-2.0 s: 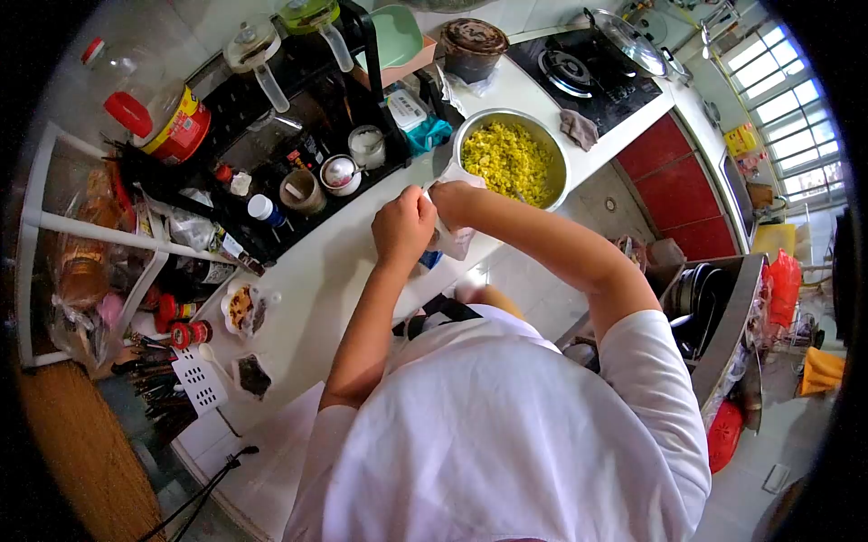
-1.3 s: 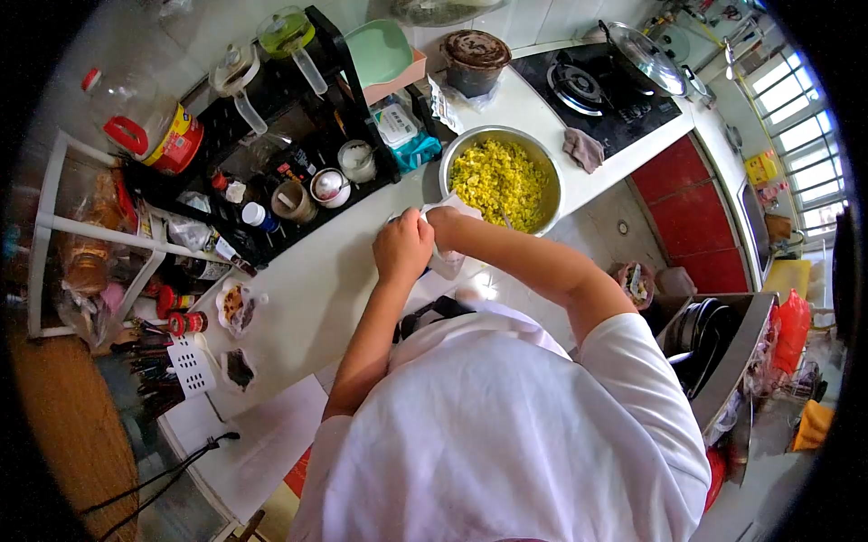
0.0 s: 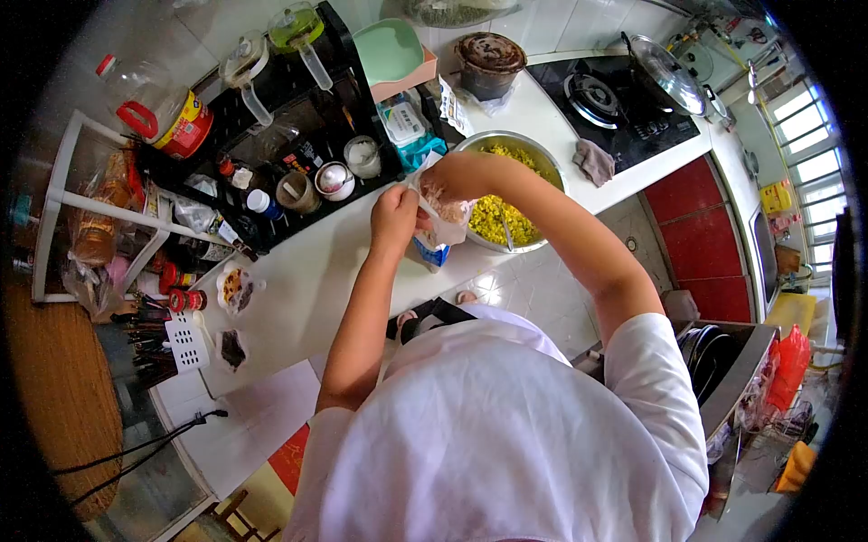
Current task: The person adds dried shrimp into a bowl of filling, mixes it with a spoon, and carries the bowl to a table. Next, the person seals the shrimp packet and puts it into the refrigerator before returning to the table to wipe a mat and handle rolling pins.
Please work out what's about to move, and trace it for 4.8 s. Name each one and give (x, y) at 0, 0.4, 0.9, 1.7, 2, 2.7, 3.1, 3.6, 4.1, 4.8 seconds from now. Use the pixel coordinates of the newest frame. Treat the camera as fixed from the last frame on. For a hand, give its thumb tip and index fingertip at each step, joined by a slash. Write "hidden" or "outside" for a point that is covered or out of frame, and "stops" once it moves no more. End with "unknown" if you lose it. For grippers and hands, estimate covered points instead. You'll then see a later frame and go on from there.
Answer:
white and blue dried shrimp packet: (437, 221) (434, 209) (421, 213) (418, 214) (423, 213) (427, 212) (426, 212) (412, 217) (363, 225) (314, 220)
handful of dried shrimp: hidden (488, 144) (513, 157) (507, 182) stops
left hand: (412, 193)/(420, 202) (404, 191)/(415, 197) (389, 197)/(400, 204) (390, 201)/(400, 210) (393, 200)/(402, 211) (403, 199)/(410, 211) (402, 199)/(411, 209) (380, 206)/(388, 216) (324, 205)/(321, 212) (282, 200)/(277, 204)
right hand: (445, 198)/(435, 192) (495, 165)/(475, 149) (519, 162)/(511, 144) (524, 151)/(522, 137) (519, 160)/(526, 136) (526, 169)/(531, 164) (525, 179)/(526, 166) (524, 171)/(521, 156) (518, 189)/(511, 176) (511, 192)/(505, 179)

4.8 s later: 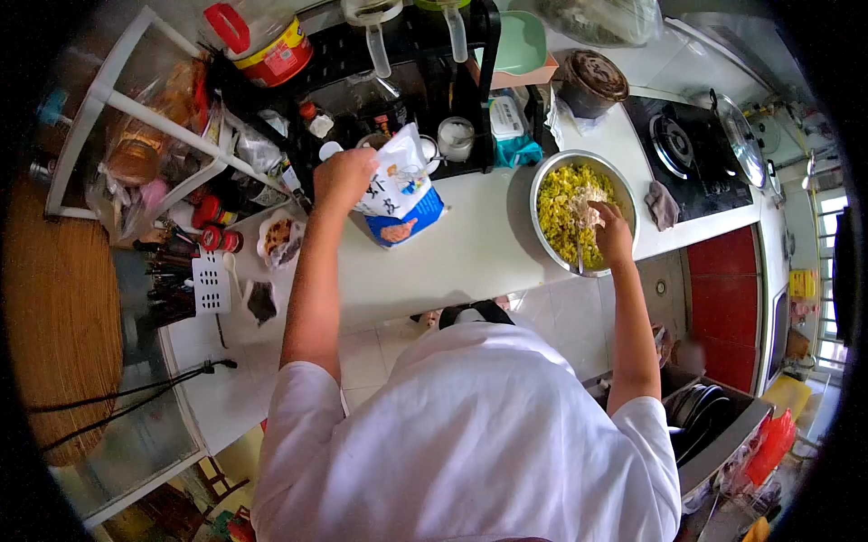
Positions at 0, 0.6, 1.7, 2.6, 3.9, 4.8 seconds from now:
white and blue dried shrimp packet: (400, 191) (385, 175) (377, 169) stops
metal spoon: (579, 256) (581, 257) (616, 200) (591, 206) (608, 204) (583, 227)
left hand: (376, 162)/(368, 164) (355, 153)/(346, 129) (539, 235)/(529, 240) stops
right hand: (597, 218)/(594, 204) (587, 257)/(577, 247) (631, 217)/(631, 217) (605, 213)/(604, 215) (616, 208)/(614, 209) (601, 238)/(590, 225)

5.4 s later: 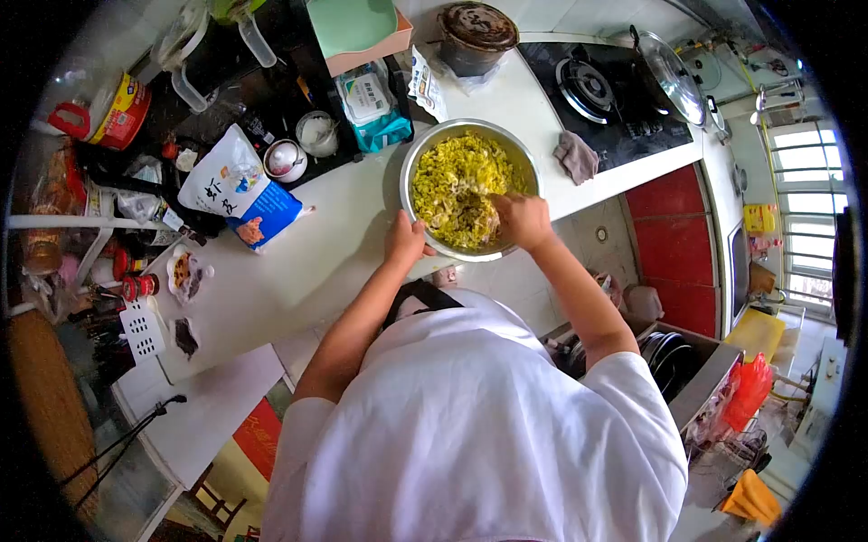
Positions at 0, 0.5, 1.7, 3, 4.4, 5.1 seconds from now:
metal spoon: (483, 198) (488, 197) (519, 214) (455, 225) (498, 212) (473, 155)
right hand: (501, 215)/(493, 198) (507, 211)/(500, 200) (530, 212)/(535, 214) (473, 230)/(468, 225) (525, 225)/(520, 221) (482, 166)/(477, 162)

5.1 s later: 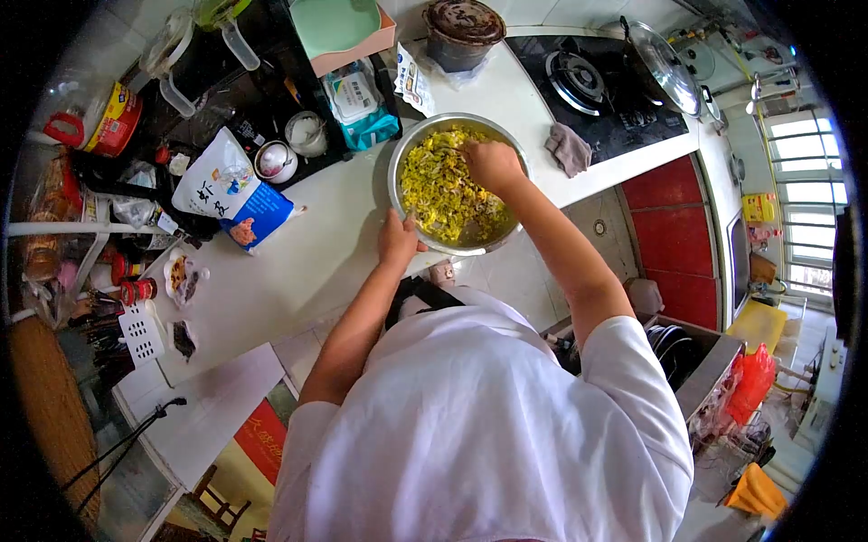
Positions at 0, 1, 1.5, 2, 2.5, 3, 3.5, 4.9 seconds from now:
metal spoon: (461, 149) (491, 147) (513, 159) (487, 173) (495, 190) (497, 198) (499, 198) (470, 140)
left hand: (411, 216)/(403, 214) (412, 217)/(405, 219) (413, 216)/(403, 214) (412, 216)/(404, 219) (401, 230)/(399, 234) (427, 272)/(424, 258) (430, 258)/(431, 253) (408, 208)/(389, 203)
right hand: (471, 160)/(465, 157) (503, 162)/(492, 154) (523, 172)/(522, 167) (504, 185)/(501, 178) (512, 205)/(510, 199) (511, 220)/(511, 209) (516, 220)/(513, 208) (488, 154)/(483, 148)

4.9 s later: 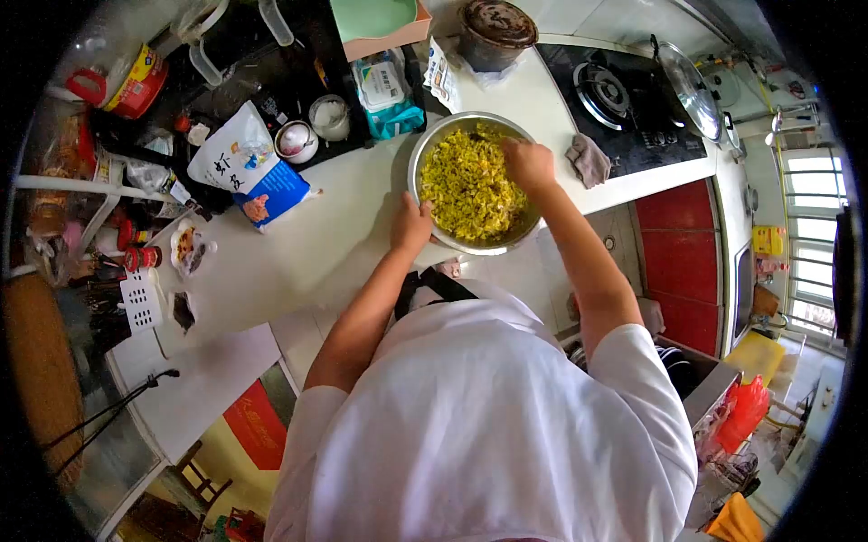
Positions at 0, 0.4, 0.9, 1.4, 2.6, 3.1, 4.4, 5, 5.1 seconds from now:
metal spoon: (494, 141) (517, 157) (531, 176) (499, 207) (487, 173) (487, 182) (503, 236) (500, 178) (497, 198)
right hand: (511, 157)/(506, 150) (530, 173)/(524, 166) (538, 191)/(538, 185) (503, 207)/(505, 210) (497, 181)/(501, 182) (502, 197)/(502, 196) (525, 238)/(517, 235) (508, 182)/(511, 184) (506, 200)/(509, 201)

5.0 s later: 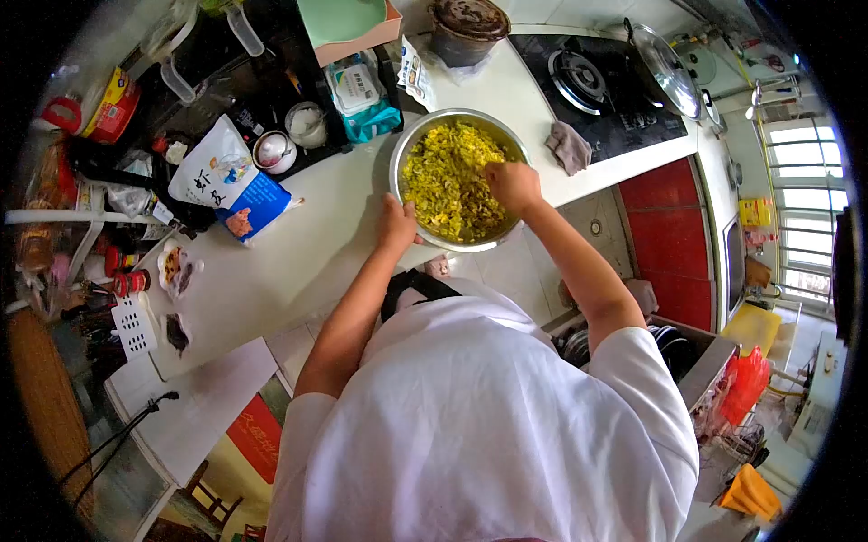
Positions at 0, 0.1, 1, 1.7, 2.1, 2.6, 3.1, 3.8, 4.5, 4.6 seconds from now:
metal spoon: (481, 172) (479, 192) (451, 153) (466, 143) (457, 150) (497, 185) (488, 160) (480, 211) (464, 181) (457, 185)
right hand: (489, 175)/(492, 177) (489, 193)/(492, 194) (471, 170)/(466, 163) (481, 155)/(476, 150) (481, 163)/(472, 159) (501, 184)/(503, 184) (500, 175)/(500, 168) (485, 212)/(485, 208) (476, 184)/(486, 189) (471, 193)/(478, 196)

